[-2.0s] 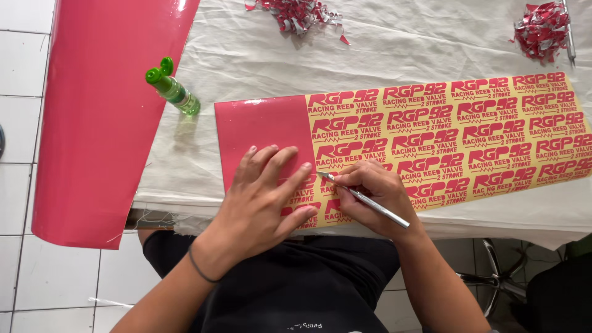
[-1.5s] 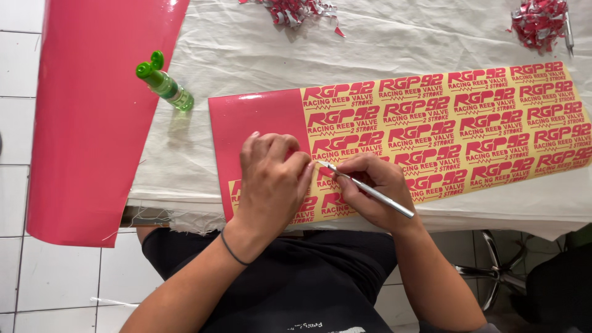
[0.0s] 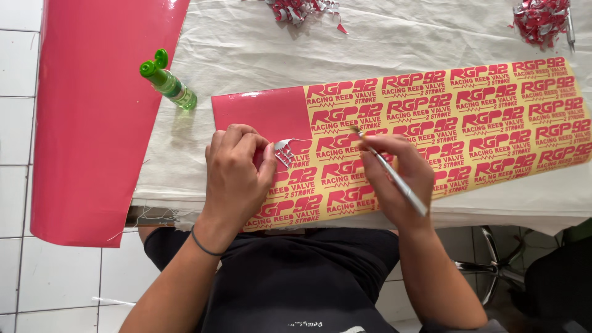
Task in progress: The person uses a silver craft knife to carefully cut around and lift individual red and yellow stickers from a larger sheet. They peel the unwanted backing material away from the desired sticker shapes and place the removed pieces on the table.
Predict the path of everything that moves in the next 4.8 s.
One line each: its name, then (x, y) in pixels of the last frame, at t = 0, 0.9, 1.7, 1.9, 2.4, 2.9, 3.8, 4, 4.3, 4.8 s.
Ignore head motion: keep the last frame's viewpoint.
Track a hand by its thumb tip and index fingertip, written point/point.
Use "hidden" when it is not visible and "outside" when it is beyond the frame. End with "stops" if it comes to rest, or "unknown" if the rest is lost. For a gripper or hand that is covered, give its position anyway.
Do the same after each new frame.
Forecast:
silver craft knife: (392, 173) (340, 183) (336, 191) (339, 192) (338, 193) (331, 192) (327, 192) (326, 191) (328, 191) (341, 189)
long strip of red waste vinyl: (283, 154) (285, 153) (279, 154) (278, 154) (275, 153) (272, 152) (268, 150) stops
left hand: (269, 147)/(266, 152) (270, 147)/(269, 153) (265, 150)/(264, 155) (262, 149)/(261, 154) (257, 147)/(255, 154) (253, 145)/(250, 152) (247, 140)/(246, 148) (246, 140)/(245, 147) stops
right hand: (361, 152)/(365, 137) (320, 163)/(320, 160) (304, 179)/(304, 175) (305, 180)/(306, 175) (306, 180)/(306, 175) (302, 181)/(301, 177) (299, 181)/(298, 177) (298, 182)/(297, 177) (299, 182)/(299, 178) (309, 176)/(310, 168)

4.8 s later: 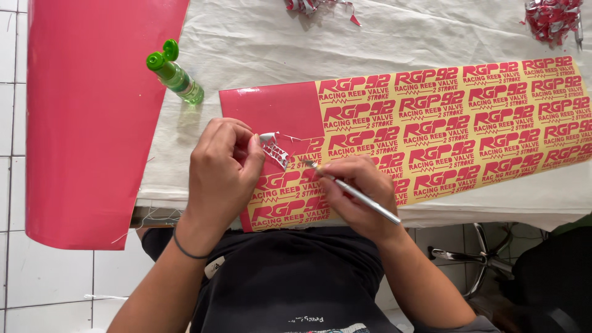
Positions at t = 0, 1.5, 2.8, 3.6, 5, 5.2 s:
silver craft knife: (354, 191) (332, 196) (355, 192) (328, 191) (318, 187) (334, 193)
long strip of red waste vinyl: (275, 149) (270, 149) (260, 140) (246, 143) (238, 149) (239, 148)
left hand: (253, 136)/(250, 145) (244, 138)/(248, 147) (227, 125)/(240, 130) (206, 123)/(220, 123) (198, 131)/(214, 128) (198, 131)/(214, 126)
right hand: (320, 178)/(322, 170) (302, 184)/(300, 176) (321, 170)/(323, 163) (297, 176)/(300, 172) (286, 179)/(283, 166) (295, 184)/(296, 176)

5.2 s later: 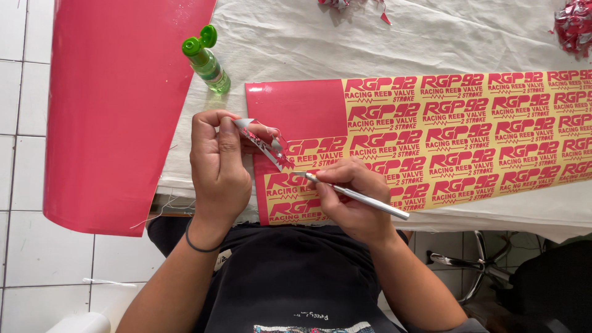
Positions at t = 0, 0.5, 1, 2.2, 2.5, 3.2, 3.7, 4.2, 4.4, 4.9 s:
silver craft knife: (353, 194) (347, 191) (335, 186) (335, 189) (337, 189) (335, 189) (347, 196) (314, 211) (311, 211) (340, 205)
long strip of red waste vinyl: (262, 142) (257, 143) (255, 143) (234, 143) (230, 142) (221, 141) (236, 143) (240, 142) (238, 143) (235, 142)
left hand: (223, 123)/(238, 119) (217, 123)/(231, 119) (216, 121)/(230, 116) (191, 122)/(202, 115) (186, 122)/(197, 116) (171, 123)/(181, 118) (197, 122)/(207, 118) (203, 121)/(216, 116) stops
right hand: (314, 182)/(315, 175) (313, 177)/(317, 171) (306, 173)/(306, 165) (304, 177)/(301, 169) (304, 178)/(303, 168) (301, 178)/(301, 166) (316, 179)/(313, 167) (293, 193)/(277, 191) (293, 194)/(274, 189) (320, 197)/(304, 179)

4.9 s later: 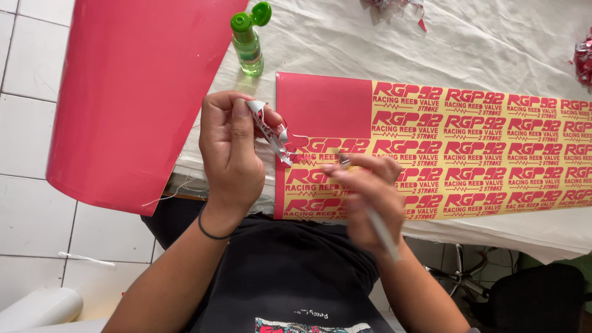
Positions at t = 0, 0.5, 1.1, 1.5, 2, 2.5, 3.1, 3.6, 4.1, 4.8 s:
silver craft knife: (370, 208) (363, 198) (358, 201) (346, 195) (361, 201) (346, 204) (325, 207) (325, 209) (326, 208) (331, 216)
long strip of red waste vinyl: (270, 131) (269, 130) (269, 130) (269, 130) (270, 129) (272, 128) (265, 125) (253, 118) (232, 113) (354, 93)
left hand: (240, 103)/(253, 101) (240, 104)/(253, 102) (238, 105)/(251, 103) (238, 103)/(251, 102) (239, 103)/(251, 100) (240, 103)/(252, 100) (232, 100)/(246, 99) (215, 92)/(228, 100) (189, 90)/(208, 93) (352, 67)/(350, 60)
right hand: (351, 198)/(333, 177) (332, 181)/(336, 176) (328, 178)/(329, 177) (318, 180)/(316, 172) (329, 178)/(334, 174) (310, 184)/(315, 181) (307, 189)/(294, 172) (306, 189)/(293, 175) (307, 186)/(293, 174) (305, 193)/(302, 175)

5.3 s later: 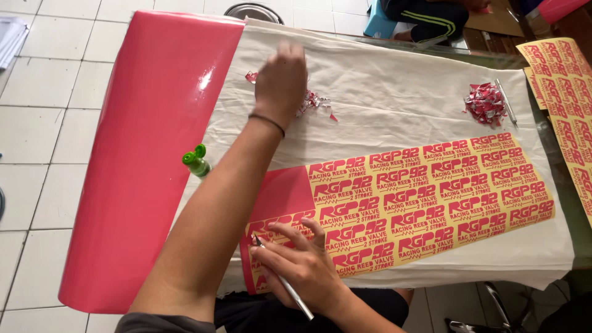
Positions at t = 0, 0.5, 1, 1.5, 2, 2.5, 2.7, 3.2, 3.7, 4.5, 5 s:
silver craft knife: (283, 279) (280, 277) (336, 250) (314, 272) (311, 272) (304, 268) (307, 266) (308, 270) (298, 269) (293, 273) (293, 273)
left hand: (289, 62)/(297, 61) (307, 104)/(294, 89) (276, 182)/(277, 181) (252, 253)/(249, 246) (250, 253)/(249, 244) (255, 249)/(250, 243) (256, 246)/(250, 240) (247, 243)/(245, 246) stops
right hand: (262, 263)/(254, 254) (260, 262)/(252, 254) (315, 228)/(297, 213) (283, 255)/(284, 252) (281, 255)/(281, 255) (274, 257)/(275, 253) (278, 256)/(277, 248) (279, 257)/(280, 249) (270, 257)/(272, 253) (271, 257)/(267, 253) (270, 255)/(267, 253)

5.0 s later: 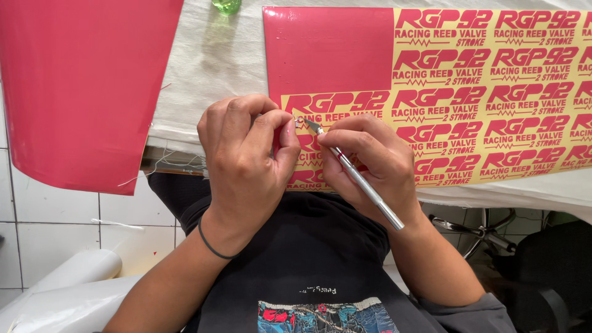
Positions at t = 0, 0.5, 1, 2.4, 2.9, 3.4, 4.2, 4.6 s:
silver craft knife: (354, 173) (357, 174) (351, 173) (371, 164) (421, 174) (424, 171) (524, 148) (530, 144)
tiny red vinyl scrap: (298, 122) (291, 119) (289, 120) (278, 104) hidden hidden hidden hidden
left hand: (286, 116)/(285, 122) (278, 117)/(280, 121) (277, 116)/(277, 118) (262, 108)/(258, 97) outside outside outside (399, 86)/outside
right hand: (322, 144)/(321, 140) (321, 146)/(322, 140) (320, 148)/(315, 141) (341, 141)/(344, 127) (397, 134)/(402, 128) (402, 133)/(410, 127) (513, 118)/(521, 102) (522, 110)/(534, 98)

